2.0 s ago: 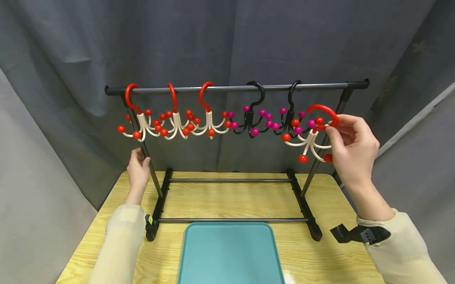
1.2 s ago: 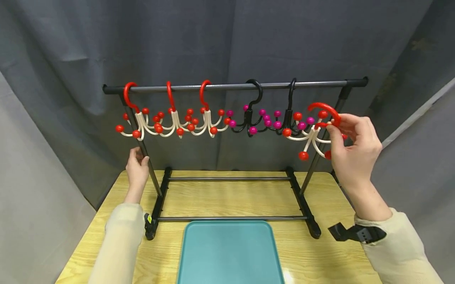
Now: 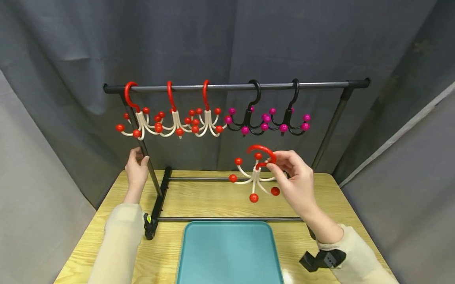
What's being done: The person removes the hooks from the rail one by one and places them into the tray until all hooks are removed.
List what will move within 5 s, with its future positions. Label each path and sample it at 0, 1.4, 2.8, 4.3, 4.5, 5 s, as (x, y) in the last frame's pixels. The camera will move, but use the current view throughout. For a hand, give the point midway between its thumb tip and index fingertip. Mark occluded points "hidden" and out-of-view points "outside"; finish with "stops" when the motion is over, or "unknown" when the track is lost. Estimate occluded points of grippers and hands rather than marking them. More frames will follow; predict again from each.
red and white multi-prong hook: (256, 174) (209, 225) (202, 236) stops
right hand: (274, 161) (221, 215) (227, 209) (299, 99) (300, 96) (305, 94)

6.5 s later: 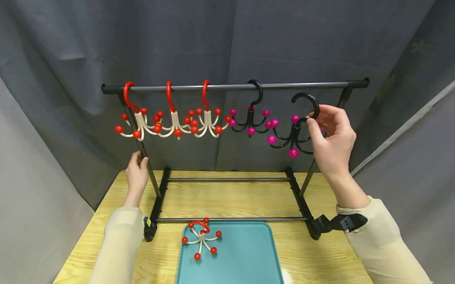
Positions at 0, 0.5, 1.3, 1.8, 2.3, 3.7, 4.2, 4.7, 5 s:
black hook with pink beads: (296, 131) (287, 153) (262, 188) (246, 208) (241, 218) (226, 234) stops
right hand: (317, 114) (307, 138) (280, 174) (262, 196) (255, 205) (239, 224) (246, 203) (265, 164) (272, 141)

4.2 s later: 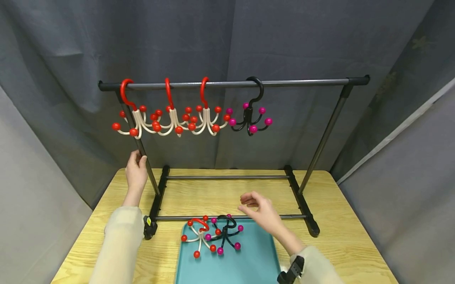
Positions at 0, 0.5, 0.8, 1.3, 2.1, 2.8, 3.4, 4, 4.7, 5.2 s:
black hook with pink beads: (248, 113) (248, 113) (248, 113) (248, 113) (248, 113) (253, 111) (263, 108) (268, 133) (265, 172) (263, 192)
right hand: (245, 201) (264, 163) (271, 139) (274, 105) (266, 90) (269, 89) (281, 85) (287, 113) (283, 155) (279, 176)

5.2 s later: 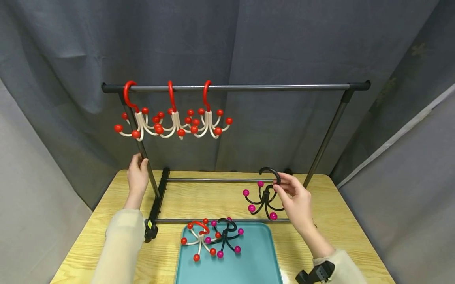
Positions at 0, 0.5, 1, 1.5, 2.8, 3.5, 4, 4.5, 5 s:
black hook with pink beads: (265, 196) (261, 213) (258, 226) (254, 233) stops
right hand: (281, 179) (275, 199) (271, 212) (266, 221) (266, 196) (241, 145) (228, 115) (214, 102) (216, 99)

